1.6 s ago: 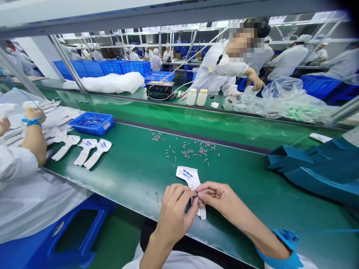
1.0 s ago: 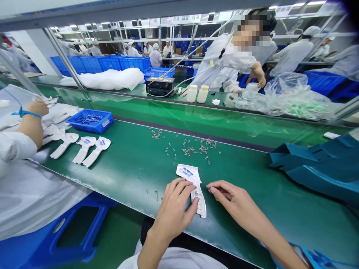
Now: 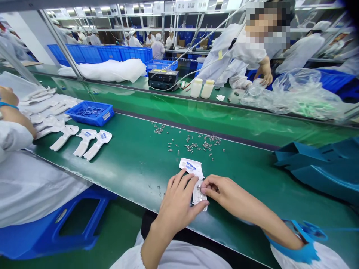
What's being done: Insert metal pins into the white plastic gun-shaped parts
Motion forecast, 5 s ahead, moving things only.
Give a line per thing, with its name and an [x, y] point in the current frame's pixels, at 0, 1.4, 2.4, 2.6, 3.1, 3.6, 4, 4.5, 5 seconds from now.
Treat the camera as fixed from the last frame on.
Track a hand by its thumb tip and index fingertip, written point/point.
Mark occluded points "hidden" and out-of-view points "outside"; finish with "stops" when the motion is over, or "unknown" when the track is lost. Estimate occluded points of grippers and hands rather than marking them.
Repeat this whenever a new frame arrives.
white plastic gun-shaped part: [197, 181] [195, 180] [195, 180] [195, 180] [196, 180] [197, 178] [215, 137] [244, 114] [244, 114]
white plastic gun-shaped part: [99, 143] [99, 143] [99, 143] [99, 143] [99, 143] [99, 143] [126, 151] [155, 166] [184, 185]
left hand: [207, 204]/[201, 180] [208, 204]/[201, 180] [208, 205]/[200, 180] [208, 204]/[200, 180] [208, 204]/[201, 180] [204, 203]/[200, 179] [144, 168]/[141, 155] [161, 189]/[163, 179] [212, 163]/[214, 157]
right hand: [202, 187]/[204, 193] [200, 185]/[205, 192] [200, 185]/[204, 192] [201, 185]/[204, 192] [200, 185]/[203, 185] [201, 185]/[202, 176] [214, 143]/[214, 138] [226, 146]/[223, 146] [223, 153]/[221, 153]

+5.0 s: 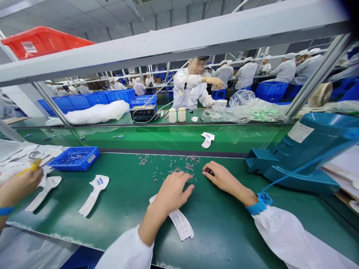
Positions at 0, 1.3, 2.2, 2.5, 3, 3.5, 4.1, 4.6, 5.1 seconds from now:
white plastic gun-shaped part: [177, 219] [177, 219] [177, 219] [177, 219] [177, 219] [177, 219] [177, 219] [177, 219] [173, 209]
small metal pin: hidden [204, 172] [206, 171] [207, 170] [207, 171] [208, 170] [195, 184] [181, 198] [179, 217]
left hand: [192, 187]/[194, 181] [203, 174]/[204, 173] [206, 172]/[207, 173] [206, 171]/[206, 169] [209, 174]/[208, 171] [207, 171]/[208, 173] [203, 168]/[204, 178] [180, 200]/[182, 201] [177, 228]/[180, 225]
right hand: [204, 173]/[203, 173] [205, 172]/[205, 174] [209, 172]/[210, 174] [210, 173]/[210, 175] [210, 173]/[210, 174] [211, 172]/[212, 174] [215, 171]/[214, 172] [210, 179]/[206, 178] [180, 216]/[179, 220]

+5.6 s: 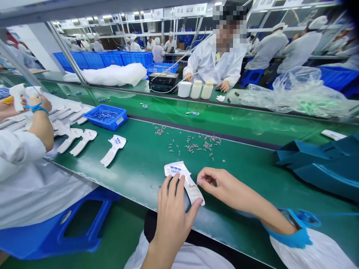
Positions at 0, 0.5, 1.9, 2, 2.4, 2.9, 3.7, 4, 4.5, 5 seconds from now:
left hand: [195, 200]/[187, 179] [194, 210]/[188, 184] [148, 183]/[164, 176] [148, 182]/[165, 175] [159, 184]/[176, 181] [189, 199]/[189, 183] [193, 205]/[194, 196] stops
right hand: [197, 182]/[198, 188] [190, 188]/[197, 195] [217, 169]/[215, 163] [221, 169]/[218, 166] [232, 170]/[229, 169] [239, 207]/[235, 199] [200, 196]/[198, 198] [198, 189]/[192, 188] [197, 189]/[191, 190] [198, 190]/[198, 195]

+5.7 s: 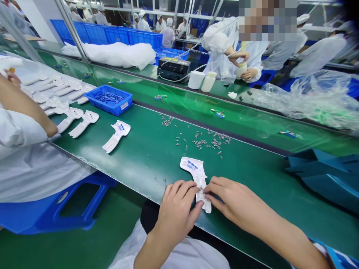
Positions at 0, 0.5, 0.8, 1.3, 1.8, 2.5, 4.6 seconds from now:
right hand: [209, 194]/[206, 198] [207, 189]/[210, 194] [206, 188]/[210, 194] [205, 185]/[208, 192] [206, 186]/[208, 189] [205, 185]/[202, 189] [228, 176]/[221, 179]

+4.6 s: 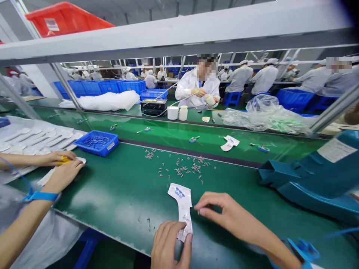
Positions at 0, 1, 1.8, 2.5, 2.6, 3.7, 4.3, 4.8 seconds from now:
white plastic gun-shaped part: hidden [176, 214] [175, 210] [175, 213] [175, 214] [173, 212] [174, 211] [183, 199]
right hand: [200, 206]/[197, 210] [184, 217]/[186, 225] [185, 215]/[187, 215] [215, 170]/[214, 172] [216, 172]/[215, 174] [185, 217]/[187, 224] [185, 217]/[189, 215] [190, 204]/[197, 186]

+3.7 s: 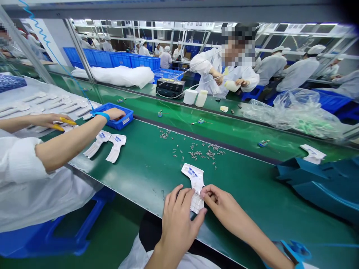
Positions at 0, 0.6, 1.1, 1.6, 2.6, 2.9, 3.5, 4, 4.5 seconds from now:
white plastic gun-shaped part: [197, 185] [197, 184] [209, 175] [292, 142] stops
white plastic gun-shaped part: [116, 146] [116, 146] [116, 146] [115, 144] [179, 174] [189, 175] [192, 177] [183, 184] [180, 187]
white plastic gun-shaped part: [98, 143] [98, 143] [98, 143] [98, 143] [158, 164] [160, 167] stops
left hand: [200, 208]/[196, 192] [201, 208]/[197, 192] [205, 201]/[204, 181] [133, 153]/[127, 146] [180, 178]/[172, 164] [197, 191]/[203, 181] [192, 192]/[199, 189] [185, 201]/[183, 186] [185, 202]/[183, 186]
right hand: [201, 192]/[200, 199] [200, 192]/[202, 192] [210, 181]/[213, 169] [239, 140]/[252, 132] [220, 168]/[216, 168] [217, 174]/[213, 173] [201, 189]/[197, 191] [187, 194]/[190, 200] [186, 191]/[185, 191]

